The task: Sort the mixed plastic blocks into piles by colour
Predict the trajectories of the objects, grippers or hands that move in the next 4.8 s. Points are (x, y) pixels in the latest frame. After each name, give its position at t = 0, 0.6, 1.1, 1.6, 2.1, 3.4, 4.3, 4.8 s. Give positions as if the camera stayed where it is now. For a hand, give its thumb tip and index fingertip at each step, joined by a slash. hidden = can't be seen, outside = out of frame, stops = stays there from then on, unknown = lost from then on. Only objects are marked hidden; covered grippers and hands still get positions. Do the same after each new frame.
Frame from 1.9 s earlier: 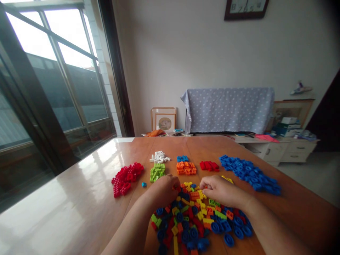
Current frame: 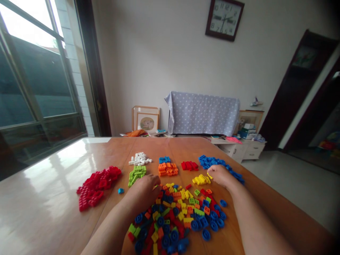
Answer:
small yellow block: (188, 194) (188, 194) (188, 194) (188, 194) (186, 192) (206, 177) (202, 176) (201, 176)
right hand: (208, 174)/(209, 176) (206, 174)/(207, 178) (197, 182)/(192, 174) (194, 191)/(193, 191) (191, 190)/(190, 191) (199, 184)/(201, 174) (194, 182)/(199, 175) (193, 181)/(199, 175)

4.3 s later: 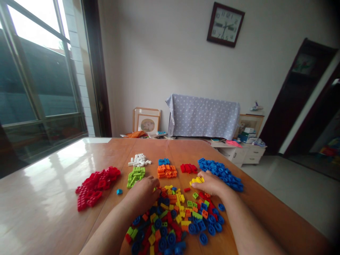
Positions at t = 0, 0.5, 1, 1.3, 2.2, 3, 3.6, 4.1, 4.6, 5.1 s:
small yellow block: hidden hidden (182, 199) (180, 194) (197, 173) (203, 178) hidden hidden hidden hidden
small yellow block: hidden hidden hidden hidden (183, 197) (183, 197) (181, 195) (182, 192) (199, 178) (196, 179)
right hand: (193, 185)/(198, 178) (192, 184)/(198, 178) (194, 178)/(194, 180) (184, 197)/(185, 196) (199, 173)/(198, 173) (204, 174)/(201, 174) (183, 197)/(187, 198) (187, 195)/(191, 199) (200, 178)/(205, 182) (197, 179)/(201, 182)

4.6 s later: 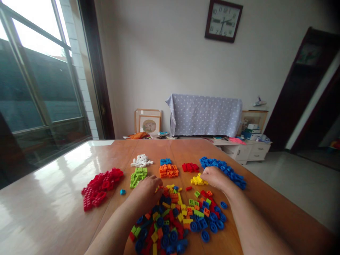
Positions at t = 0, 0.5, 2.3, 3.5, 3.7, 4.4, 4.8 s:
small red block: (189, 188) (189, 188) hidden (189, 164) (187, 166) hidden hidden
left hand: (163, 189)/(163, 189) (162, 190)/(162, 189) (158, 189)/(159, 186) (156, 189)/(158, 187) (154, 188)/(157, 187) (162, 194)/(163, 197) (163, 194)/(167, 193)

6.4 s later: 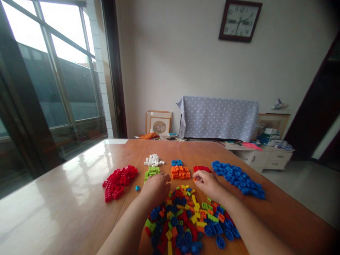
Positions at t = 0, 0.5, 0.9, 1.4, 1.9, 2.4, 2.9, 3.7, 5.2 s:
small orange block: (195, 179) (192, 176) (188, 171) (187, 173) hidden hidden hidden hidden hidden
small orange block: hidden hidden hidden hidden hidden (179, 191) (176, 188) (179, 185) (181, 175)
left hand: (169, 185)/(170, 183) (168, 187)/(169, 185) (167, 191)/(170, 189) (167, 192)/(171, 190) (172, 194)/(177, 193) (172, 194)/(174, 193) (171, 194)/(172, 190) (175, 191)/(178, 190) (180, 174)/(177, 178)
right hand: (196, 182)/(194, 179) (194, 180)/(192, 177) (192, 174)/(188, 171) (190, 171)/(188, 170) (191, 189)/(189, 189) (186, 195)/(182, 194) (182, 196)/(181, 193) (181, 192)/(179, 189) (183, 179)/(180, 175)

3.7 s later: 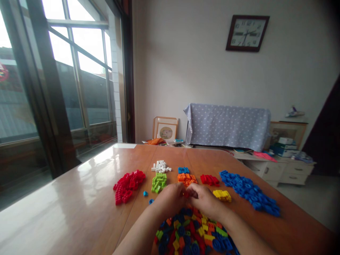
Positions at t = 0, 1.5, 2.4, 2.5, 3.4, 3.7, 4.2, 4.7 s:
small orange block: (186, 193) (189, 183) (196, 181) (196, 181) (191, 181) (186, 186) (197, 179) (188, 177)
left hand: (183, 199)/(186, 198) (188, 182)/(185, 186) (180, 180)/(177, 181) (180, 180)/(177, 181) (186, 183)/(182, 185) (190, 188)/(185, 187) (174, 174)/(172, 174) (171, 173)/(170, 174)
right hand: (189, 200)/(187, 198) (191, 187)/(188, 183) (199, 185)/(196, 182) unknown

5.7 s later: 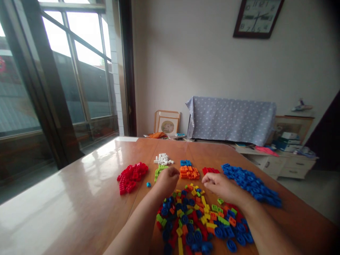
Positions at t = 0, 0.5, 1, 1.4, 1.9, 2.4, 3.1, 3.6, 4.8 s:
small orange block: hidden (191, 186) (191, 186) (195, 180) (201, 176) (198, 179) (198, 179) (198, 178) hidden
left hand: (178, 177)/(180, 177) (188, 191)/(190, 189) (189, 188)/(187, 188) (189, 190)/(190, 190) (189, 189)/(190, 194) (192, 191)/(189, 195) (190, 186)/(185, 190) (186, 181)/(187, 184) (187, 183)/(188, 188)
right hand: (205, 185)/(204, 187) (195, 191)/(192, 189) (194, 191)/(194, 191) (198, 186)/(197, 186) (206, 182)/(201, 178) (204, 182)/(200, 180) (205, 181)/(200, 179) (206, 181)/(200, 179) (204, 184)/(198, 184)

